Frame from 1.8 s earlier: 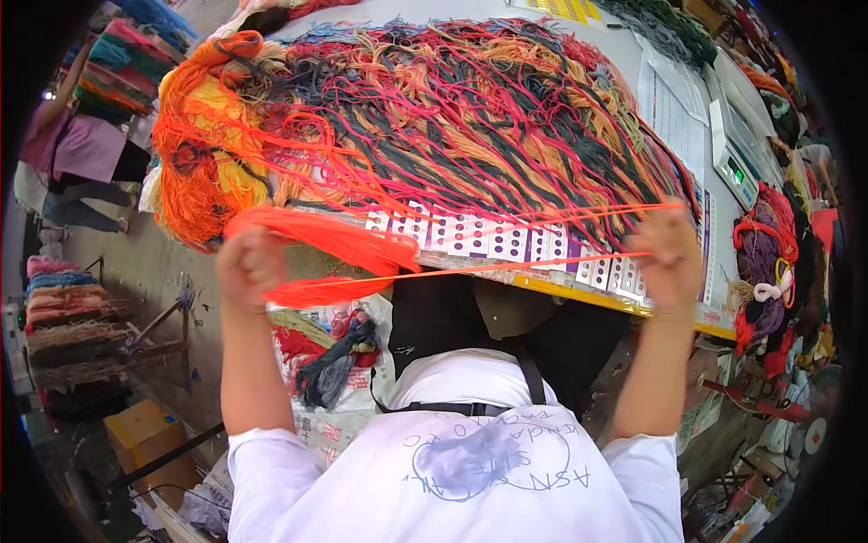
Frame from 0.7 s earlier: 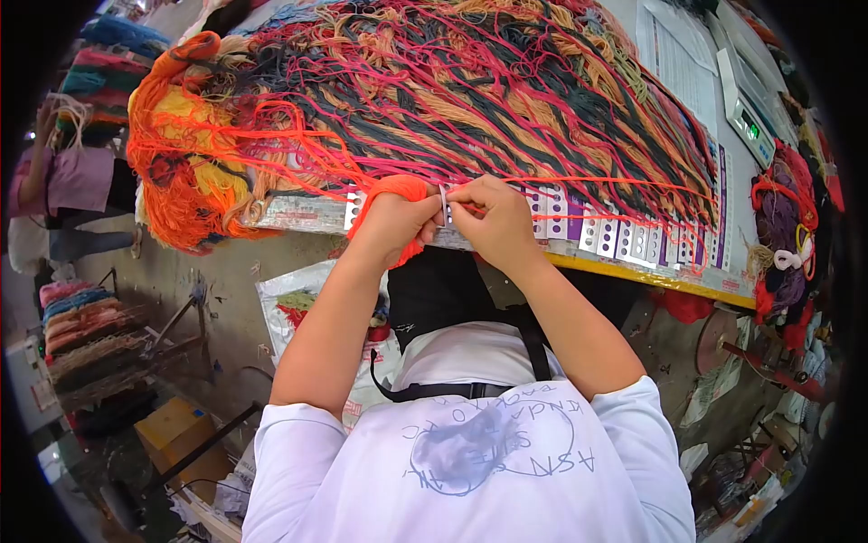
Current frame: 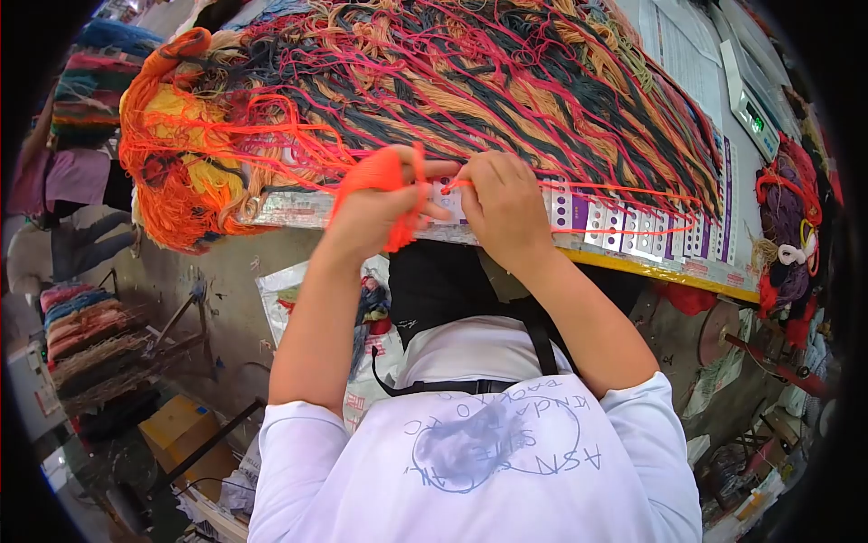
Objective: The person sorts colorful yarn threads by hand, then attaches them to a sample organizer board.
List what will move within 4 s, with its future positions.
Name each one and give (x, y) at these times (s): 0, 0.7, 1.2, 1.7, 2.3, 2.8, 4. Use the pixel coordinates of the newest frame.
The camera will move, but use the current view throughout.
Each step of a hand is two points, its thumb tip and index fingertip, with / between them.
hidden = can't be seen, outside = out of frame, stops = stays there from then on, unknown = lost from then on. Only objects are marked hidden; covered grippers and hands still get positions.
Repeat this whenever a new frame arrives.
bright orange yarn bundle: (380, 174) (197, 122) (393, 243) (309, 229) (278, 222) (401, 199) (361, 195)
orange yarn strand: (570, 187) (357, 170) hidden hidden hidden hidden hidden
orange yarn strand: hidden hidden (423, 227) (523, 222) (687, 167) (613, 179) (578, 187)
left hand: (429, 182)/(425, 169) (232, 97)/(229, 78) (396, 181)/(465, 178) (288, 234)/(288, 256) (320, 197)/(344, 175) (446, 203)/(449, 185) (358, 160)/(364, 156)
right hand: (469, 183)/(471, 175) (468, 193)/(469, 178) (434, 248)/(424, 246) (638, 201)/(620, 207) (623, 159)/(612, 150) (482, 184)/(486, 184) (500, 198)/(503, 196)

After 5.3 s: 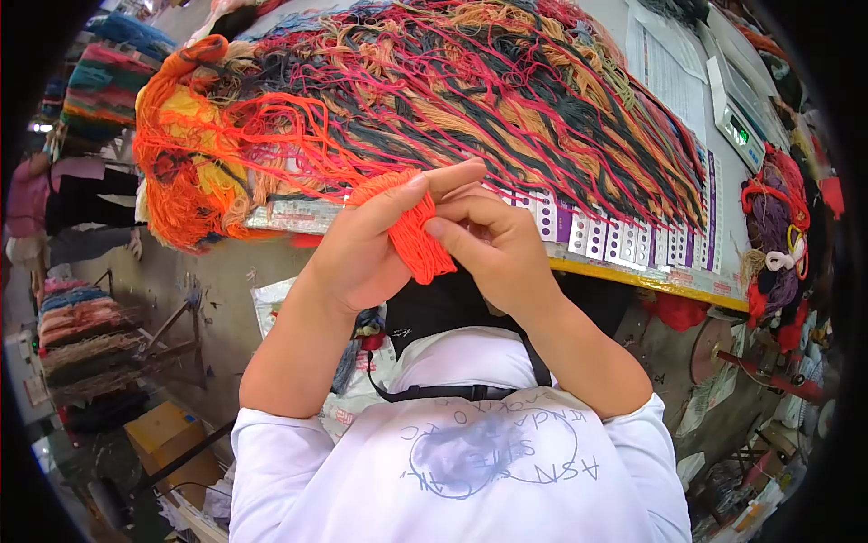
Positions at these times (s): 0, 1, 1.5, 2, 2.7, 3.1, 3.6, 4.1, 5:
bright orange yarn bundle: (411, 221) (415, 230) (377, 231) (264, 268) (419, 204) (432, 190) (371, 171) (409, 192) (314, 184)
orange yarn strand: hidden hidden (518, 248) (761, 358) (616, 218) (611, 214) (584, 209) (481, 199) hidden
left hand: (420, 172)/(475, 170) (428, 188)/(479, 180) (329, 194)/(349, 211) (175, 256)/(177, 233) (465, 211)/(469, 203) (473, 199)/(476, 203) (388, 159)/(391, 162) (414, 156)/(425, 150) (315, 122)/(306, 125)
right hand: (433, 230)/(432, 221) (451, 223)/(445, 218) (582, 223)/(567, 227) unknown

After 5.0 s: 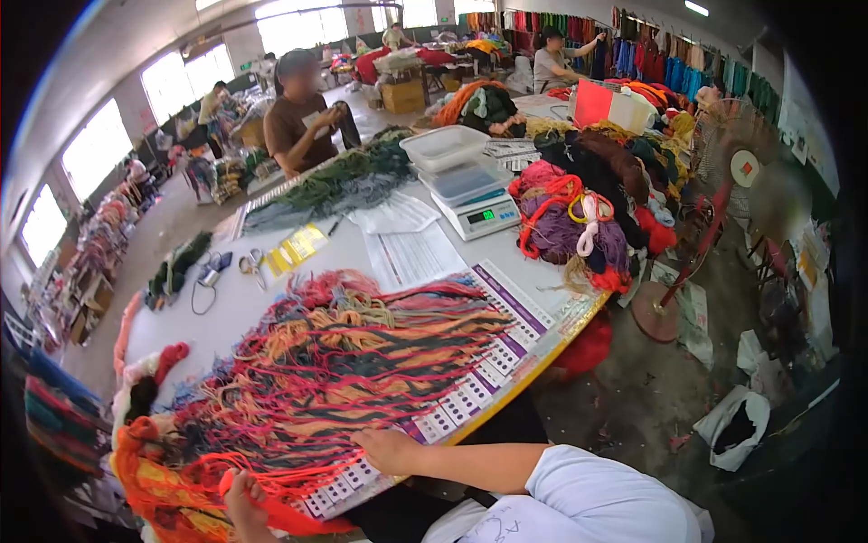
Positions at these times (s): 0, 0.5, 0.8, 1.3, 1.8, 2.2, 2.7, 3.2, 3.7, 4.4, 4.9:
bright orange yarn bundle: (264, 505) (171, 481) (325, 506) (353, 505) (351, 500) (328, 495) (319, 495) outside (312, 504) (339, 465) (298, 492)
orange yarn strand: hidden hidden hidden hidden hidden (362, 486) (350, 486) (440, 440) (436, 396) (429, 394) (415, 411)
left hand: (241, 471)/(237, 474) (171, 453)/(166, 442) (311, 483)/(329, 461) (343, 484)/(362, 460) (363, 491)/(356, 467) (351, 487)/(352, 467) (341, 493)/(341, 462) outside (339, 472)/(341, 461) (364, 453)/(370, 459) (277, 470)/(278, 468)
right hand: (369, 453)/(356, 438) (364, 458)/(356, 442) (341, 498)/(340, 488) (370, 500)/(370, 497) (376, 491)/(375, 492) (373, 483)/(371, 484) (363, 481)/(363, 483) (605, 243)/(597, 242) (383, 425)/(384, 425) (376, 453)/(373, 449) (385, 448)/(383, 442)

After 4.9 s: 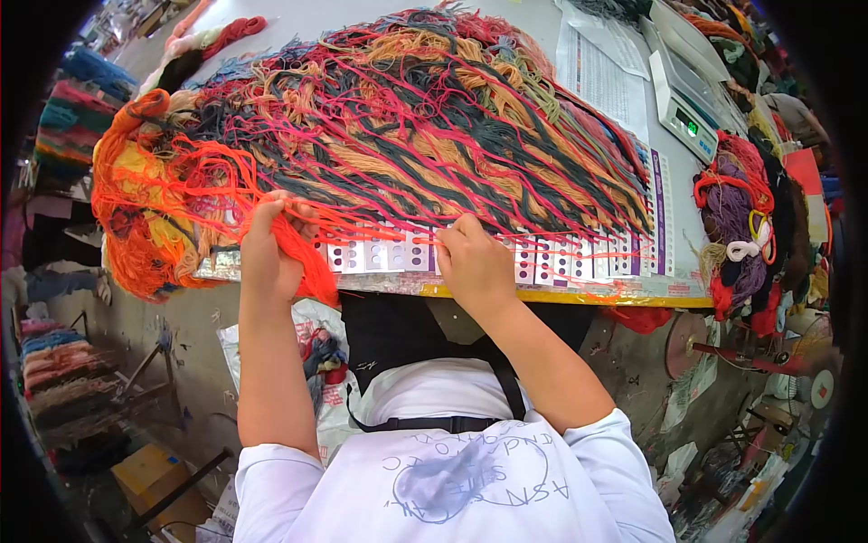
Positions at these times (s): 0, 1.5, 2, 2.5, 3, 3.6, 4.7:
bright orange yarn bundle: (296, 244) (209, 224) (429, 321) (395, 299) (391, 289) (368, 272) (380, 249)
orange yarn strand: (522, 238) (355, 238) hidden hidden hidden hidden hidden
orange yarn strand: hidden hidden hidden hidden hidden (437, 284) (575, 252)
left hand: (285, 199)/(289, 197) (219, 181)/(233, 147) (447, 292)/(484, 279) (442, 309)/(443, 275) (435, 307)/(446, 271) (407, 301)/(439, 249) (428, 252)/(432, 241)
right hand: (444, 248)/(448, 239) (437, 260)/(440, 242) (447, 320)/(447, 314) (448, 313)/(450, 313) (450, 312)/(451, 311) (457, 297)/(450, 298) (456, 242)/(460, 238)

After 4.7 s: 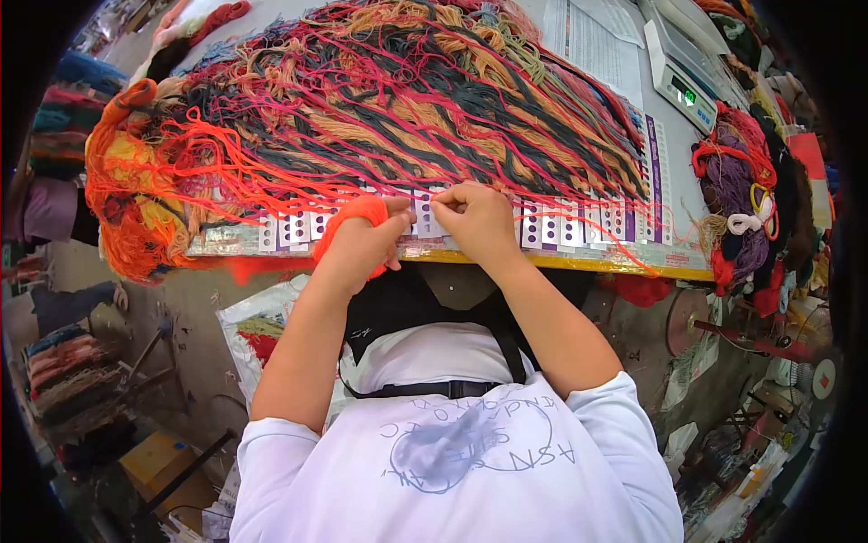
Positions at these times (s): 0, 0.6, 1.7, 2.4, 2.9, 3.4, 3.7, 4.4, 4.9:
bright orange yarn bundle: (358, 213) (370, 196) (385, 194) (181, 152) (367, 215) (364, 210) (352, 201) (299, 170) (366, 258)
orange yarn strand: (563, 213) (566, 206) (434, 194) (343, 193) (413, 208) (413, 210) (409, 208) (373, 198) hidden
left hand: (406, 215)/(412, 204) (403, 198)/(402, 204) (425, 204)/(418, 196) (203, 119)/(201, 100) (418, 221)/(409, 228) (408, 213)/(405, 222) (395, 200)/(393, 194) (337, 162)/(336, 156) (363, 211)/(415, 196)
right hand: (437, 204)/(442, 201) (445, 218)/(444, 205) (447, 193)/(456, 187) (440, 213)/(445, 196) (428, 241)/(440, 209) (419, 236)/(432, 217) (423, 226)/(430, 223) (423, 231)/(435, 214) (392, 265)/(393, 259)

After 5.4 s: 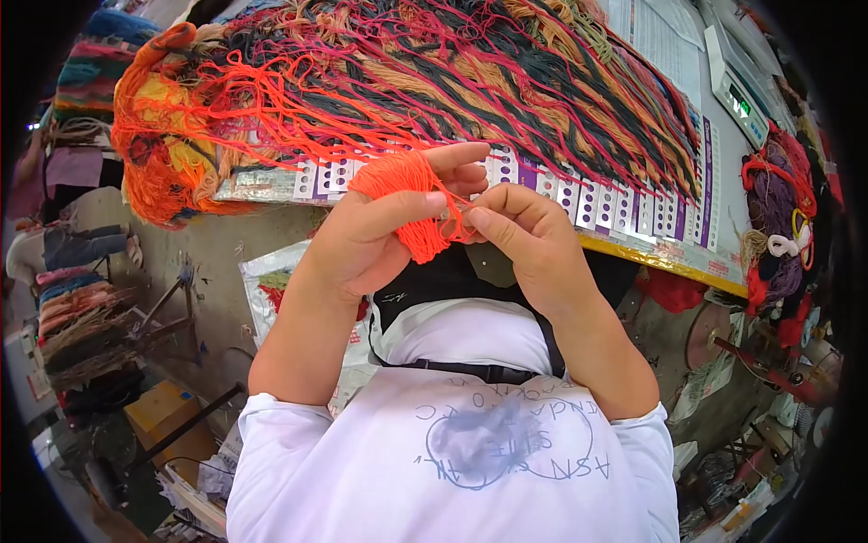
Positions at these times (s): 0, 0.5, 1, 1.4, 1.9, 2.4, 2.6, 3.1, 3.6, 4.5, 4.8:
bright orange yarn bundle: (403, 187) (400, 182) (398, 186) (393, 173) (394, 169) (394, 167) (391, 168) (243, 211) (317, 179) (401, 128) (409, 151)
orange yarn strand: (458, 210) (460, 218) (460, 208) (460, 201) (474, 204) (471, 213) (475, 190) (627, 239) (686, 202) (620, 189) (622, 187)
left hand: (431, 180)/(475, 152) (437, 194)/(475, 148) (442, 221)/(487, 151) (463, 217)/(463, 126) (474, 214)/(472, 132) (467, 222)/(464, 156) (457, 215)/(461, 159) (166, 200)/(167, 199) (386, 154)/(408, 135) (438, 130)/(439, 132) (423, 116)/(432, 109)
right hand: (478, 213)/(466, 218) (469, 241)/(461, 222) (462, 225)/(464, 216) (475, 222)/(471, 217) (490, 219)/(480, 219) (487, 214)/(486, 217) (495, 203)/(493, 210) (785, 296)/(786, 281) (620, 168)/(611, 162) (529, 181)/(525, 168) (530, 175)/(532, 172)

